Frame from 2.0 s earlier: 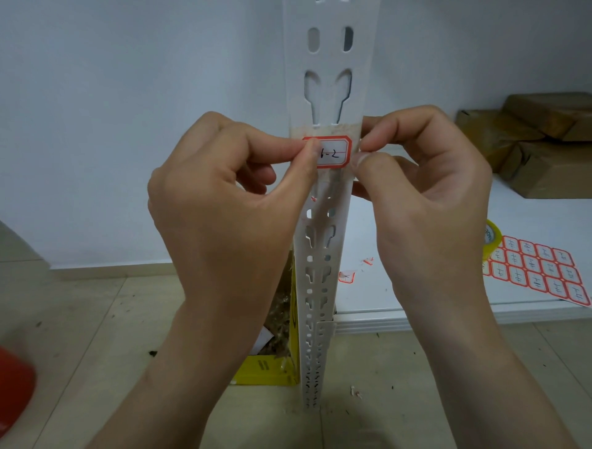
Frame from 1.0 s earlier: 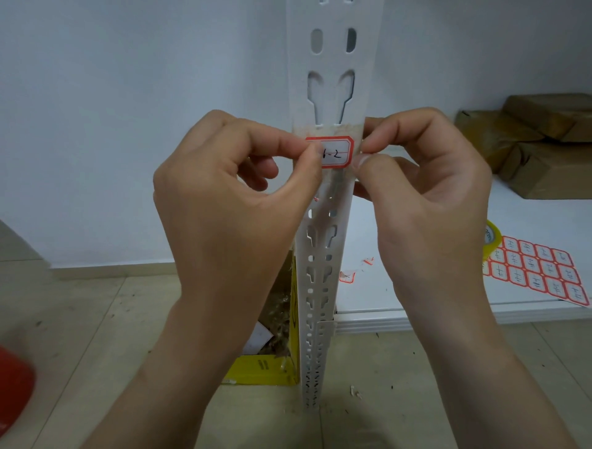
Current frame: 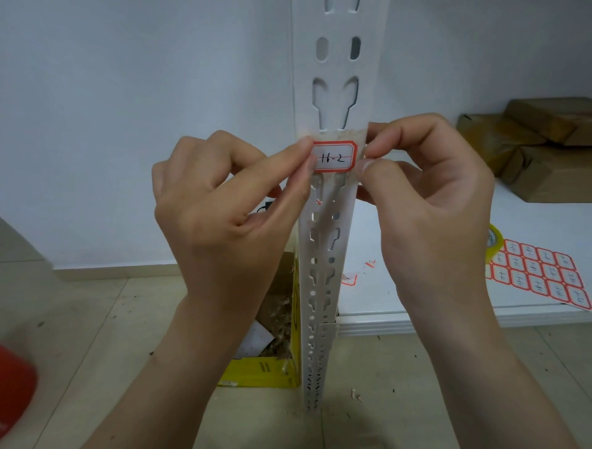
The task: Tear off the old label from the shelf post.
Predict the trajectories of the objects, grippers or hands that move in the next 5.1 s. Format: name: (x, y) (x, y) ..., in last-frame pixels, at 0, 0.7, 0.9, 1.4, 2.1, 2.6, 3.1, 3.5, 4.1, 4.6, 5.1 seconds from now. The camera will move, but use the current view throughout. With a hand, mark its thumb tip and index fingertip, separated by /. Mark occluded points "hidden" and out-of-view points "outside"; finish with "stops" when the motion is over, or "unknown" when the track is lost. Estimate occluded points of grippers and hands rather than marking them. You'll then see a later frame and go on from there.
left hand: (295, 152)/(286, 162) (310, 144)/(302, 135) (313, 143)/(310, 135) (321, 131)/(306, 135) (329, 139)/(321, 146) (325, 138)/(310, 150) (327, 136)/(323, 140) (302, 145)/(290, 155) (298, 147)/(294, 146) (314, 150)/(310, 145) (302, 148)/(299, 143)

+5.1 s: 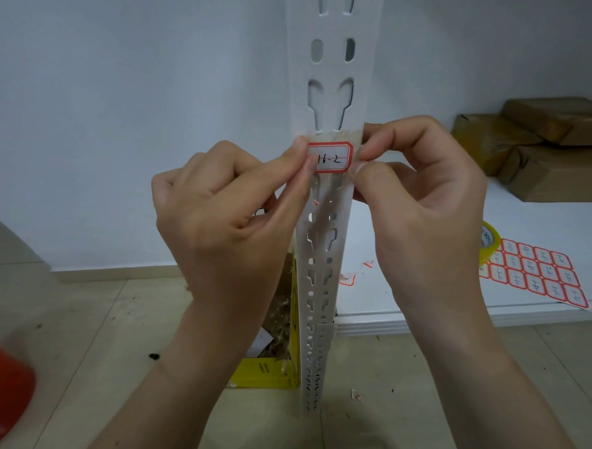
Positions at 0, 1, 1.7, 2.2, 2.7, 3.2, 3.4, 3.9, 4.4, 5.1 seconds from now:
left hand: (298, 149)/(295, 144) (325, 155)/(317, 161) (301, 143)/(306, 148) (299, 141)/(308, 148) (298, 139)/(293, 145) (309, 139)/(310, 140) (316, 146)/(314, 152) (313, 137)/(310, 143) (319, 140)/(319, 151) (294, 137)/(294, 136)

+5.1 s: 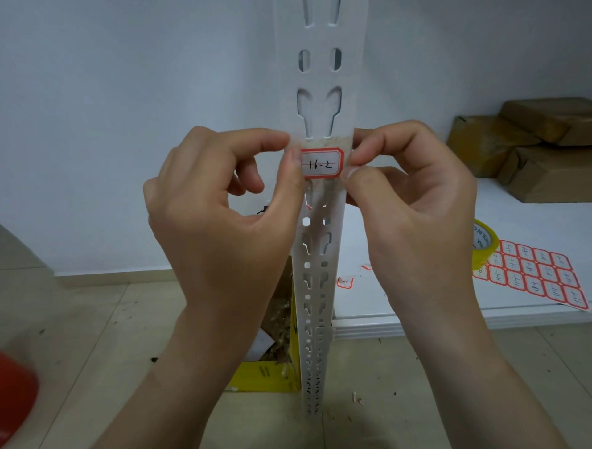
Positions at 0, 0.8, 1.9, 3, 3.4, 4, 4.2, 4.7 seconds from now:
left hand: (285, 144)/(284, 143) (286, 145)/(293, 158) (284, 155)/(296, 159) (293, 151)/(295, 153) (293, 158)/(300, 158) (299, 163)/(309, 166) (301, 164)/(307, 169) (307, 166)/(318, 172)

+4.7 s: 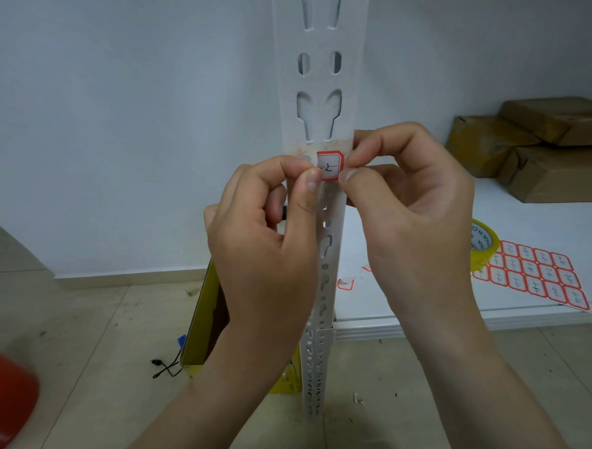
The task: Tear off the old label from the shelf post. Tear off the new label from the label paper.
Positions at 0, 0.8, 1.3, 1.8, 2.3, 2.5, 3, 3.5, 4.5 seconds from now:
old red-bordered label marked 16-2: (327, 166) (328, 163) (331, 163) (335, 165) (335, 164) (334, 164) (332, 164) (335, 165) (452, 254)
left hand: (307, 169)/(318, 175) (317, 173)/(326, 180) (323, 178)/(331, 181) (334, 182)/(343, 183) (326, 178)/(337, 188) (317, 178)/(329, 187) (318, 179)/(328, 185) (304, 176)/(316, 182) (418, 251)/(440, 253)
right hand: (344, 171)/(350, 166) (346, 172)/(350, 166) (346, 171)/(353, 166) (349, 162)/(355, 162) (343, 163)/(341, 141) (340, 162)/(341, 139) (337, 164)/(338, 143) (339, 168)/(337, 160) (470, 249)/(469, 262)

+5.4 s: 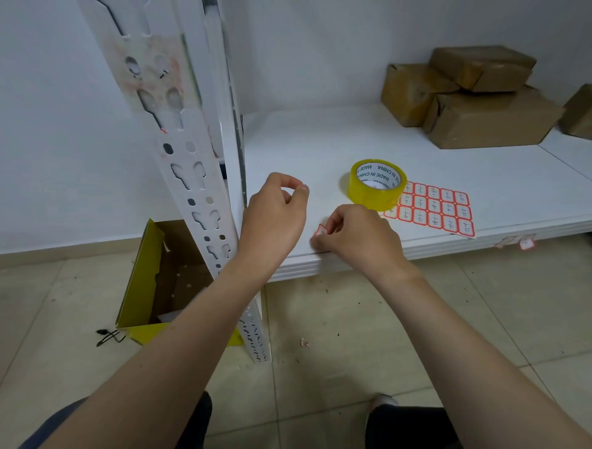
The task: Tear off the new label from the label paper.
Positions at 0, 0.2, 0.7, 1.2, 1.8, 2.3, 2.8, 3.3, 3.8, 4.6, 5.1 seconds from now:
yellow tape roll: (376, 183) (376, 183) (376, 183) (376, 183) (382, 185) (347, 162) (341, 171) (334, 175) stops
sheet of red-bordered labels: (421, 206) (421, 206) (421, 206) (421, 206) (421, 206) (422, 201) (430, 226) (434, 184) (432, 179) (444, 197) (437, 196)
new red-bordered label marked 16-5: (390, 212) (390, 212) (390, 212) (390, 212) (390, 212) (390, 212) (401, 240) (405, 218) (411, 190) (411, 197) (431, 177)
left hand: (301, 182)/(304, 185) (304, 183)/(310, 186) (313, 176)/(319, 179) (310, 180)/(316, 184) (384, 197)/(382, 179) (356, 174)/(350, 164) (361, 183)/(359, 173) (392, 162)/(395, 208) (397, 177)/(395, 174) (397, 177)/(394, 178) (386, 177)/(383, 178)
right hand: (314, 240)/(329, 237) (317, 236)/(334, 233) (326, 221)/(341, 227) (313, 235)/(335, 219) (413, 198)/(405, 193) (401, 228)/(398, 213) (407, 254)/(400, 219) (444, 195)/(448, 196) (433, 188)/(429, 175) (430, 188)/(433, 186) (454, 174)/(453, 176)

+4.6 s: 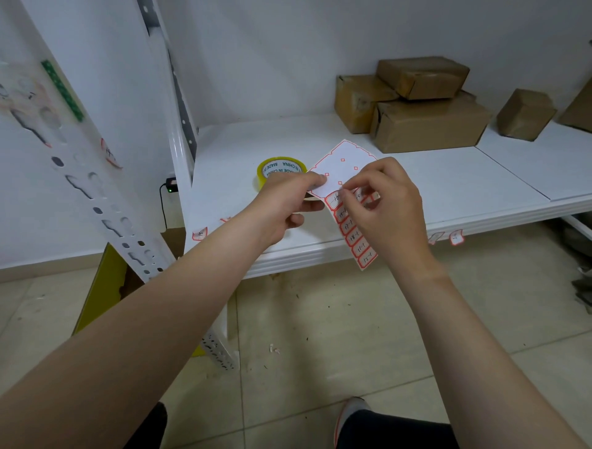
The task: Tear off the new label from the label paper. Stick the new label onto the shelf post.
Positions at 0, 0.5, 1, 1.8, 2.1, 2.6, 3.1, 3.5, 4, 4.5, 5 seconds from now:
new red-bordered label marked 16-5: (334, 199) (350, 180) (370, 164) (134, 113) (71, 124) (53, 114) (34, 98) (44, 98) (39, 95) (46, 97) (48, 96)
left hand: (319, 181)/(318, 182) (313, 181)/(311, 182) (298, 144)/(303, 143) (65, 81)/(74, 113) outside/(6, 121) outside outside outside outside outside outside
right hand: (343, 190)/(346, 188) (362, 176)/(363, 178) (389, 164)/(377, 165) (137, 95)/(134, 109) (56, 101)/(53, 114) (39, 103)/(23, 99) (10, 75)/outside (10, 70)/(0, 84) (4, 67)/outside (11, 70)/(12, 84) (15, 67)/(11, 85)

